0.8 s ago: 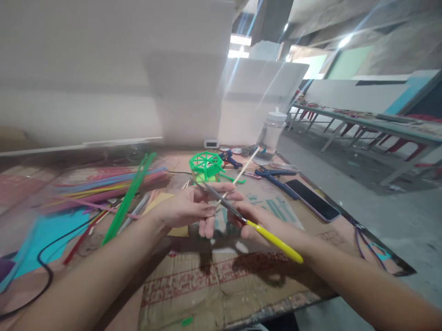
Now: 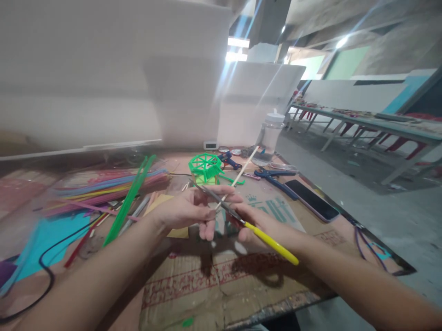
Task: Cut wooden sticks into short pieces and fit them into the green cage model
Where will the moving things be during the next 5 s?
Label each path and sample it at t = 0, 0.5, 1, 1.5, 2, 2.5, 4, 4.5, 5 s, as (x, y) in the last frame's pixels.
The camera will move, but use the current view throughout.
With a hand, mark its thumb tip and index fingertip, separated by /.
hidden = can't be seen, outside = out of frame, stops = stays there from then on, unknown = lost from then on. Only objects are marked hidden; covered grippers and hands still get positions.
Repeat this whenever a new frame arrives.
scissors with yellow and red handles: (244, 222) (244, 223) (245, 224) (240, 222) (262, 200) (260, 204) (251, 185) (236, 198) (236, 199)
long wooden stick: (238, 177) (229, 175) (236, 175) (227, 171) (213, 150) (202, 130) (206, 92) (231, 150) (234, 155)
left hand: (214, 215)/(233, 191) (207, 209)/(225, 184) (215, 218)/(233, 192) (210, 215)/(228, 192) (194, 186)/(205, 148) (219, 184)/(222, 189) (184, 154)/(186, 163) (206, 180)/(197, 195) (205, 184)/(204, 194)
right hand: (231, 241)/(227, 222) (227, 238)/(237, 229) (232, 242)/(230, 228) (227, 238)/(228, 227) (265, 203)/(255, 198) (258, 194)/(253, 190) (241, 205)/(238, 188) (238, 216)/(221, 201) (237, 217)/(222, 203)

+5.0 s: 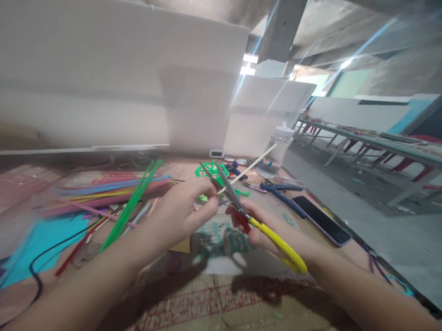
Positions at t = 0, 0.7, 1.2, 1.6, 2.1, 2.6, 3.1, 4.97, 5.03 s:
scissors with yellow and red handles: (249, 217) (250, 217) (252, 230) (250, 236) (247, 237) (245, 241) (245, 240) (271, 203) (270, 203)
long wooden stick: (247, 169) (237, 168) (234, 173) (241, 180) (232, 177) (234, 184) (230, 179) hidden hidden
left hand: (216, 197)/(213, 208) (219, 200)/(207, 211) (219, 217)/(233, 183) (220, 222)/(237, 191) (213, 221)/(232, 189) (220, 227)/(238, 200) (214, 228)/(236, 197) (181, 210)/(185, 197) (180, 215)/(186, 198)
right hand: (252, 240)/(231, 219) (244, 229)/(238, 222) (245, 251)/(233, 234) (245, 255)/(227, 239) (228, 258)/(235, 244) (231, 260)/(217, 241) (228, 265)/(230, 246) (272, 203)/(273, 194) (271, 198)/(271, 193)

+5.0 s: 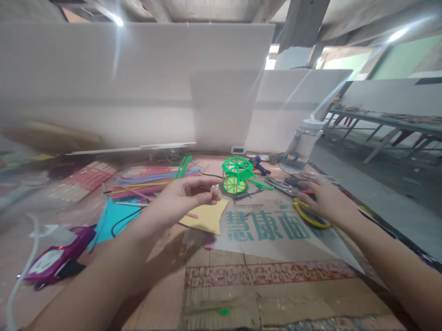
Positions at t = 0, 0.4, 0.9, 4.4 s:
short wooden stick piece: (216, 188) (217, 189) (217, 190) (223, 213)
left hand: (220, 195)/(222, 184) (220, 191)/(216, 195) (228, 200)/(221, 204) unknown
right hand: (297, 192)/(298, 187) (269, 191)/(269, 195) (227, 214)/(216, 208) (224, 201)/(222, 210)

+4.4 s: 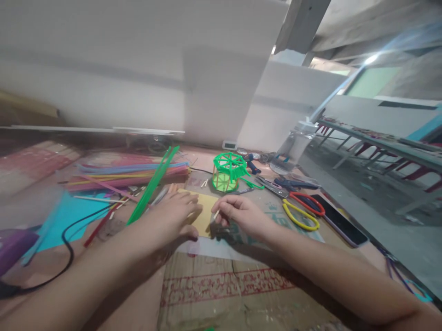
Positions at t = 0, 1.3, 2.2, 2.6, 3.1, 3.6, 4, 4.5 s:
short wooden stick piece: (215, 216) (234, 194) (221, 176) (221, 176) (221, 176) hidden hidden hidden
right hand: (217, 202)/(212, 211) (231, 185)/(231, 192) (221, 159)/(221, 163) (220, 160)/(220, 163) (220, 161)/(219, 166) (238, 152)/(237, 157) (232, 160)/(230, 166) (229, 165)/(227, 169)

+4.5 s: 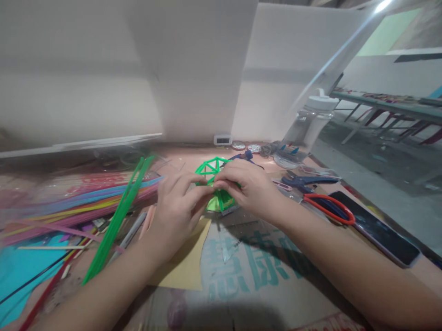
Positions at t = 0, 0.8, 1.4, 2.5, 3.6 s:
short wooden stick piece: hidden hidden hidden (222, 215) (201, 321)
left hand: (209, 196)/(216, 188) (209, 200)/(214, 197) (208, 197)/(213, 194) (175, 197)/(182, 198) (205, 268)/outside
right hand: (216, 181)/(214, 186) (215, 181)/(214, 188) (215, 179)/(216, 186) (213, 234)/(202, 207) unknown

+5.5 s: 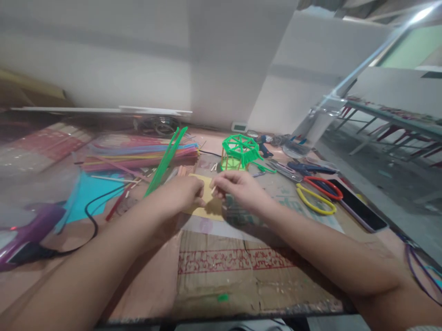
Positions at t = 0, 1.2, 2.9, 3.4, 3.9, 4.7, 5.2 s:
long wooden stick: (114, 179) (114, 179) (114, 179) (114, 179) (161, 178) (276, 173) (281, 186)
short wooden stick piece: (213, 189) (235, 171) hidden hidden hidden (324, 164) hidden
left hand: (212, 194)/(204, 197) (235, 175)/(231, 188) unknown
right hand: (212, 183)/(212, 191) (235, 173)/(231, 174) (429, 138)/(409, 142) (284, 192)/(280, 192) (275, 195)/(274, 196) (329, 160)/(314, 166) (272, 188)/(256, 182)

